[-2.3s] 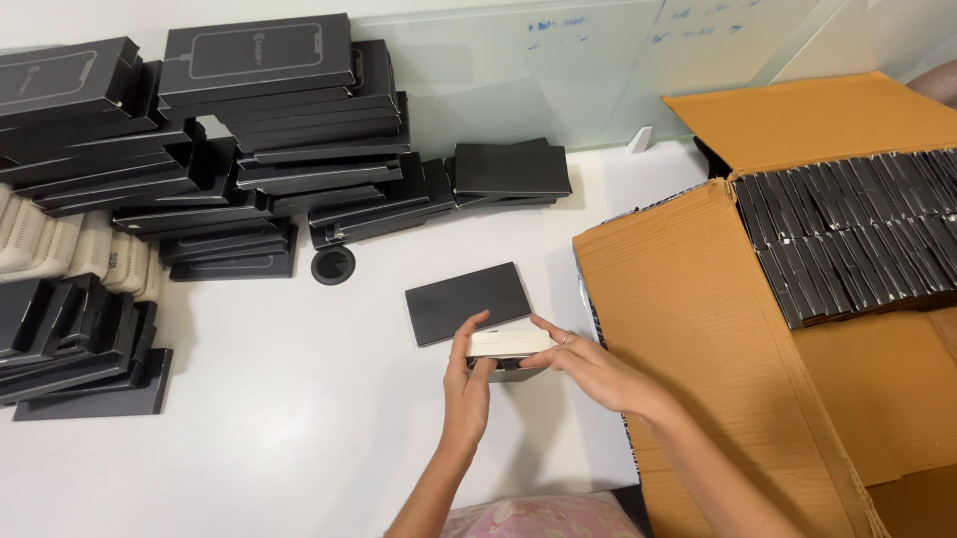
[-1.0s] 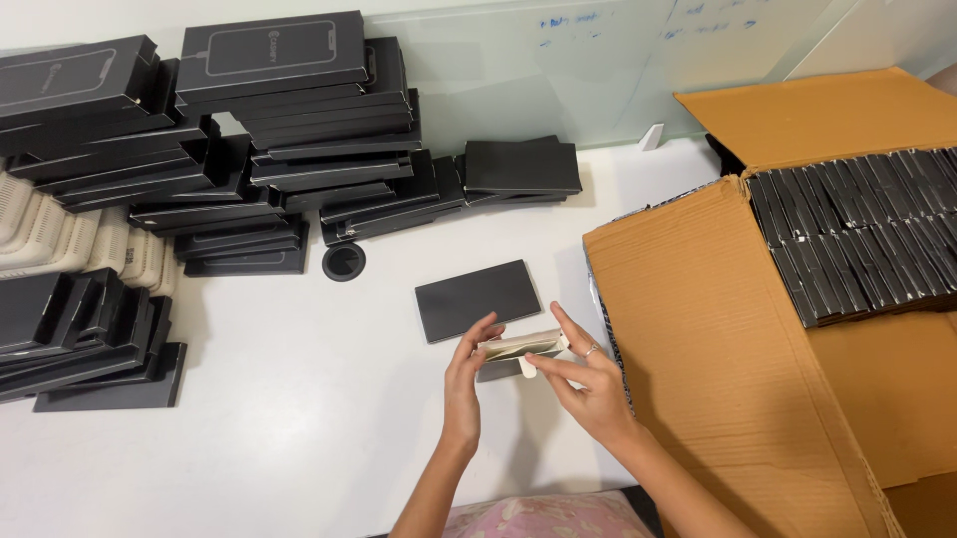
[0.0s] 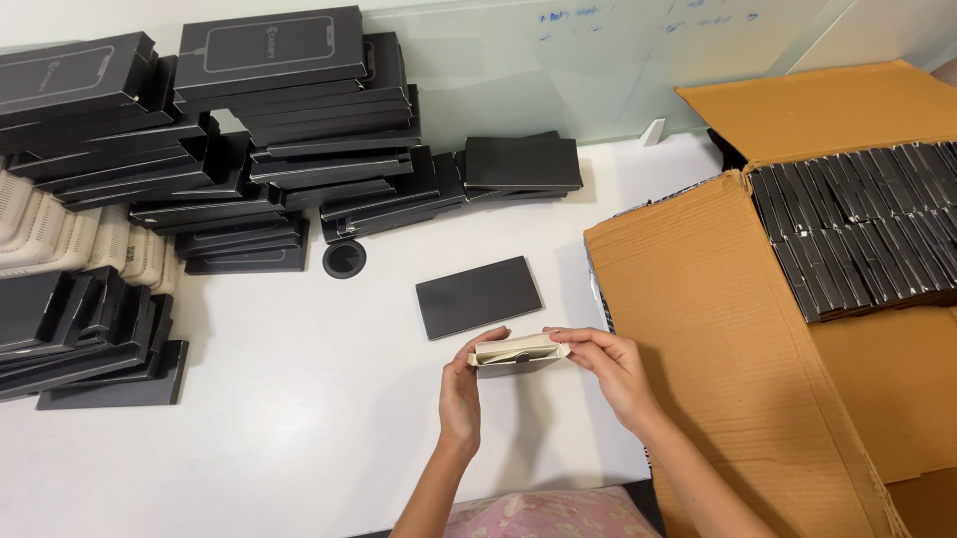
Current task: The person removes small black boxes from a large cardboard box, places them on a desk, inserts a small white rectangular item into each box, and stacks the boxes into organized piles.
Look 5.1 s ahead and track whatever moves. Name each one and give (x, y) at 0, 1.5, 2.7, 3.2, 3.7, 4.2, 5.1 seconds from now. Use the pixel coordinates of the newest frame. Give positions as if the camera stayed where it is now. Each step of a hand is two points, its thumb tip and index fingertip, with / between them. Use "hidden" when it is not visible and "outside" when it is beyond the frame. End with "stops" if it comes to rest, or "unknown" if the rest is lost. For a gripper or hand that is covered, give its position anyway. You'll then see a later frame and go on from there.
left hand: (461, 354)/(500, 333) (485, 351)/(504, 335) (524, 368)/(488, 323) (524, 364)/(491, 325) (508, 364)/(491, 332) (508, 361)/(498, 343) (510, 363)/(508, 355)
right hand: (580, 343)/(555, 339) (568, 348)/(552, 340) (550, 358)/(551, 348) (539, 357)/(554, 347) (527, 360)/(550, 353) (544, 361)/(532, 347) (542, 374)/(531, 357)

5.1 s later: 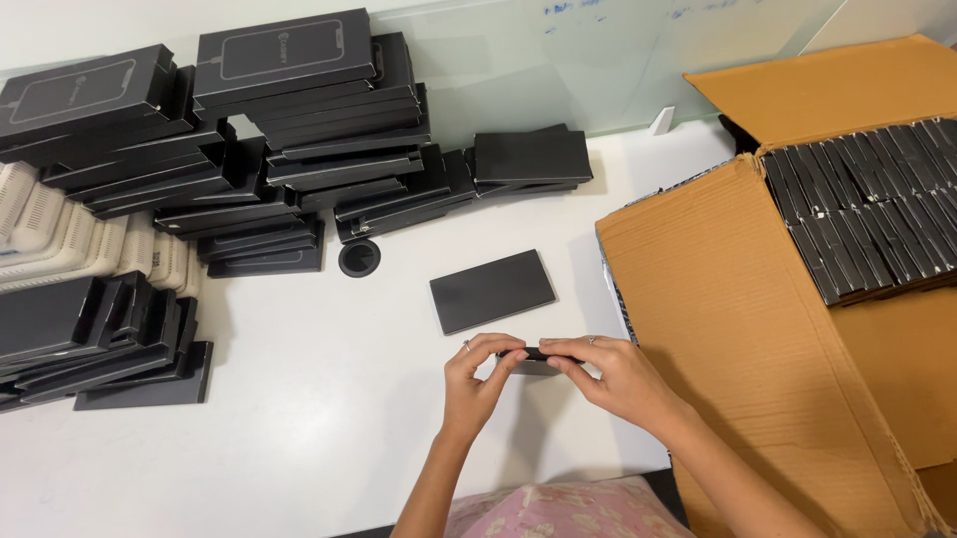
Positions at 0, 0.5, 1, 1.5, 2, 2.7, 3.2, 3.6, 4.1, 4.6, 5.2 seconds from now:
slim black box with white-lined flap: (534, 360) (532, 358) (540, 361) (955, 343) outside outside outside stops
left hand: (522, 354)/(520, 346) (518, 350)/(520, 341) (499, 345)/(505, 327) (727, 284)/(713, 263) (819, 199)/(747, 159) (826, 203)/(746, 157) (826, 204)/(745, 157) (825, 202)/(744, 157) (822, 202)/(744, 156) (827, 197)/(745, 156) (727, 223)/(696, 185)
right hand: (554, 363)/(543, 346) (561, 369)/(548, 357) (578, 366)/(598, 356) outside outside outside outside outside outside outside (777, 198)/(766, 172)

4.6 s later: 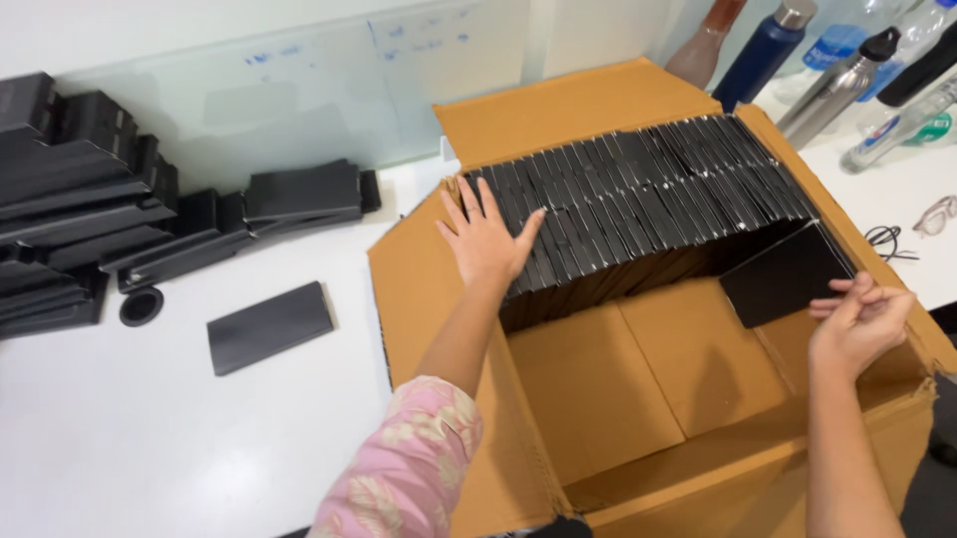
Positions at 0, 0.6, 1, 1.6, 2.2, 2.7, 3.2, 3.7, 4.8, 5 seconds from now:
slim black box with white-lined flap: (271, 327) (271, 327) (271, 327) (284, 328) (285, 335) (226, 351) (125, 378) (147, 384) (153, 390) (154, 391)
left hand: (541, 213)/(475, 179) (454, 243)/(432, 209) (259, 345)/(224, 324) (238, 346)/(199, 332) (220, 351)/(202, 335) (158, 353)/(150, 335) (164, 378)/(161, 349) (165, 391)/(172, 365) (159, 399)/(167, 377) (159, 398)/(166, 376)
right hand: (858, 279)/(856, 295) (451, 219)/(452, 196) (317, 313)/(329, 287) (339, 330)/(372, 309) (345, 340)/(375, 324) (290, 387)/(327, 354) (150, 379)/(143, 352) (181, 380)/(182, 361) (200, 391)/(192, 371) (202, 392)/(193, 371)

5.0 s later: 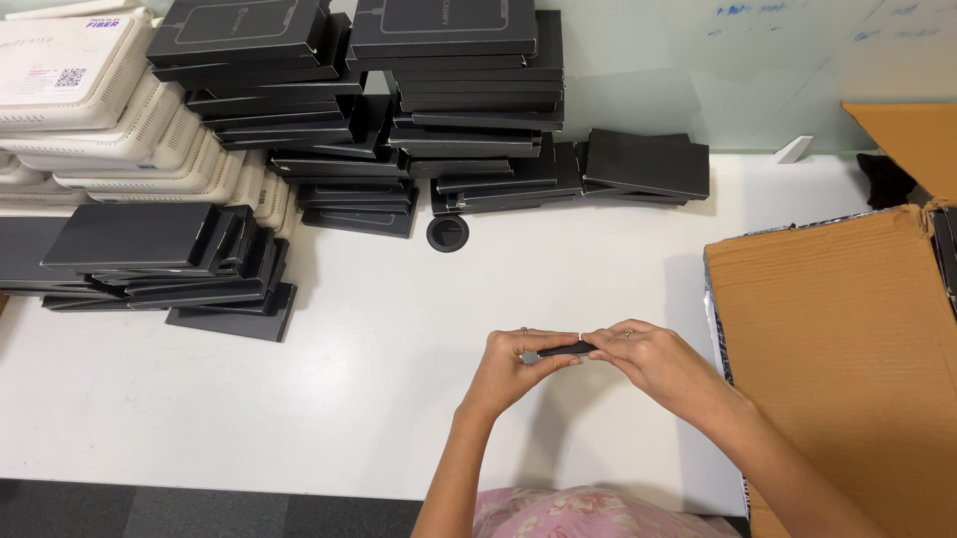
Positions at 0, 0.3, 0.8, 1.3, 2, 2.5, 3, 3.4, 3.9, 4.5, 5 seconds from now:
slim black box with white-lined flap: (565, 351) (565, 351) (565, 351) (576, 354) (577, 349) (574, 347) (581, 342) stops
left hand: (576, 361)/(577, 339) (577, 362)/(578, 340) (578, 363)/(577, 341) (575, 362)/(576, 342) (585, 371)/(572, 299) (582, 369)/(579, 324) (575, 354)/(575, 322) (544, 353)/(575, 319) (537, 353)/(572, 320) (535, 340)/(568, 316) (543, 348)/(569, 318)
right hand: (602, 364)/(587, 338) (604, 365)/(585, 339) (604, 359)/(587, 340) (594, 370)/(584, 341) (596, 334)/(599, 350) (595, 338)/(605, 329) (623, 349)/(598, 327) (629, 344)/(604, 339) (642, 361)/(589, 349) (633, 363)/(590, 358) (626, 352)/(607, 333)

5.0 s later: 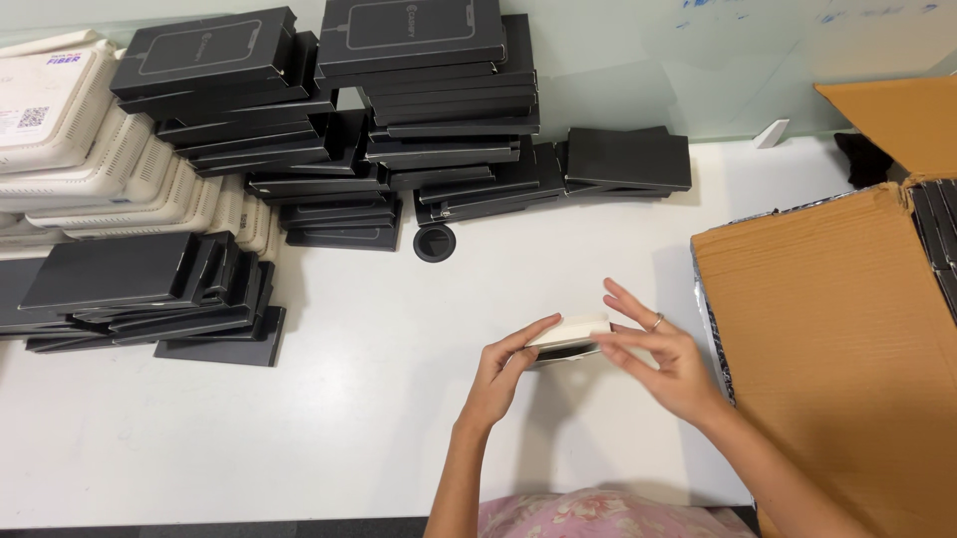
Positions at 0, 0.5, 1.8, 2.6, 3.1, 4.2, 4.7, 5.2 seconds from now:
slim black box with white-lined flap: (567, 342) (570, 345) (570, 350) (566, 349) (568, 349) (826, 383) outside outside
left hand: (532, 353)/(556, 321) (576, 366)/(561, 324) (548, 353)/(544, 340) (548, 353)/(547, 345) (558, 360)/(545, 348) (813, 376)/(807, 360) outside/(937, 305) (947, 399)/(939, 319)
right hand: (614, 350)/(594, 333) (620, 343)/(609, 307) (619, 353)/(605, 339) (613, 353)/(600, 341) (604, 365)/(600, 346) (897, 419)/(914, 404) outside outside

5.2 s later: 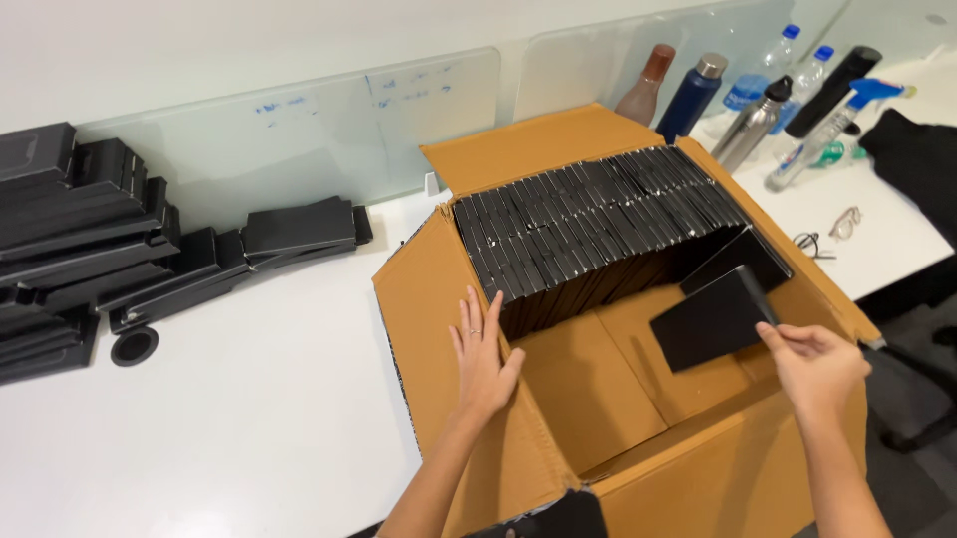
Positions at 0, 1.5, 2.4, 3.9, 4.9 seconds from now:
slim black box with white-lined flap: (715, 320) (732, 285) (726, 285) hidden hidden
slim plain black box: (301, 229) (301, 229) (301, 229) (316, 234) (334, 245)
left hand: (521, 350)/(498, 294) (517, 354)/(508, 302) (496, 341)/(473, 300) (279, 247)/(254, 231) (284, 252)/(262, 240)
right hand: (767, 328)/(780, 334) (753, 292)/(789, 296) (721, 291)/(745, 308) (349, 218)/(396, 215) (344, 223)/(365, 238)

